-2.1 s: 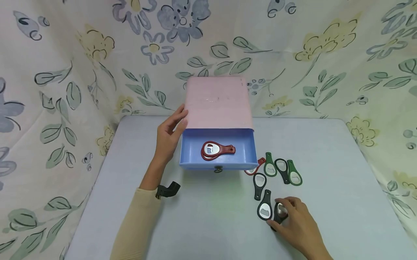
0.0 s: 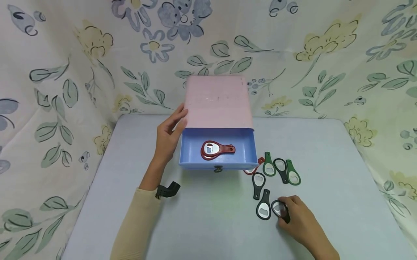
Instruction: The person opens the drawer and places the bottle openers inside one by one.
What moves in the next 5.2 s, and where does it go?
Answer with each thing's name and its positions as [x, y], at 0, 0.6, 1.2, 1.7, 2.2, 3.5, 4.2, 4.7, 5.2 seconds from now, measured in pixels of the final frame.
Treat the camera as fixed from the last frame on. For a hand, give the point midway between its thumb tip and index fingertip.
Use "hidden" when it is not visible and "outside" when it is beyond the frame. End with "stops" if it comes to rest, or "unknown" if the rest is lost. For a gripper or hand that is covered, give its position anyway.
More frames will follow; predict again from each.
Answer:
black bottle opener: [282, 212] [284, 208] [283, 208] [281, 206] [280, 200] [278, 166] [272, 157] [268, 150] [257, 144]
right hand: [281, 212] [284, 210] [285, 210] [283, 208] [279, 202] [278, 169] [273, 159] [268, 153] [257, 147]

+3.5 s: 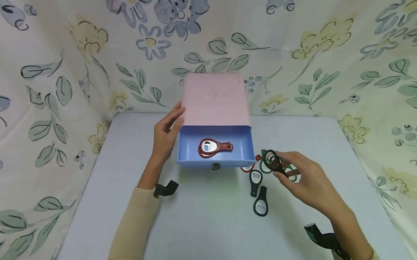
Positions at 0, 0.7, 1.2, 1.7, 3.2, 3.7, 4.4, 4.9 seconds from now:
black bottle opener: [275, 163] [269, 154] [266, 147] [254, 141] [224, 136] [213, 148] [204, 156] [204, 156]
right hand: [276, 166] [271, 157] [266, 150] [255, 144] [222, 137] [213, 140] [237, 139] [253, 145]

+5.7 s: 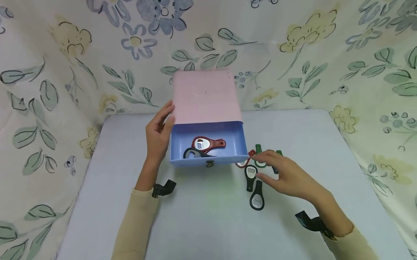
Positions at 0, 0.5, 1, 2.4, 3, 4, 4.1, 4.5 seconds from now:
right hand: [255, 170] [247, 203] [252, 210] [261, 202] [261, 203] [252, 201] stops

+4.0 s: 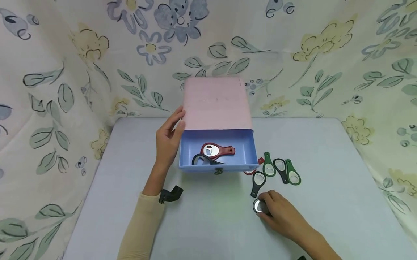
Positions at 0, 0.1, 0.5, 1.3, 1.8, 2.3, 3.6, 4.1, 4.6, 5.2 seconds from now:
black bottle opener: [263, 207] [263, 207] [263, 208] [267, 207] [268, 194] [275, 181] [266, 154] [256, 149] [244, 143] [228, 140]
right hand: [260, 209] [259, 209] [259, 210] [261, 207] [261, 193] [269, 181] [260, 155] [249, 150] [237, 144] [222, 144]

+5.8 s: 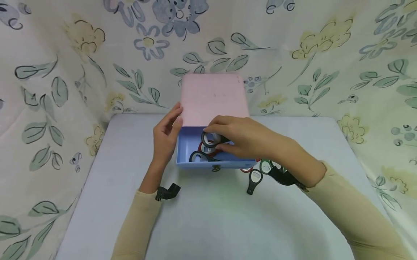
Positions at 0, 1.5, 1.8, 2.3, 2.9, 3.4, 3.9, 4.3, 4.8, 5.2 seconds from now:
black bottle opener: [216, 138] [208, 142] stops
right hand: [211, 143] [243, 145] [259, 147] [276, 159] [270, 170] [262, 176] [252, 179] [231, 181] [213, 175] [215, 173]

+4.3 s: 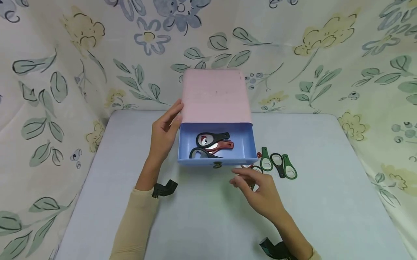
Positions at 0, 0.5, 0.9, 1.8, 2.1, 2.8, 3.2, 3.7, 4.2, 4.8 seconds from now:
blue plastic drawer: [217, 145] [217, 145] [217, 145] [217, 138] [217, 134] [216, 131] [216, 130] stops
right hand: [233, 177] [214, 171] [216, 170] [215, 152] [215, 146] [214, 138] [214, 136] [214, 134] [214, 134] [213, 142]

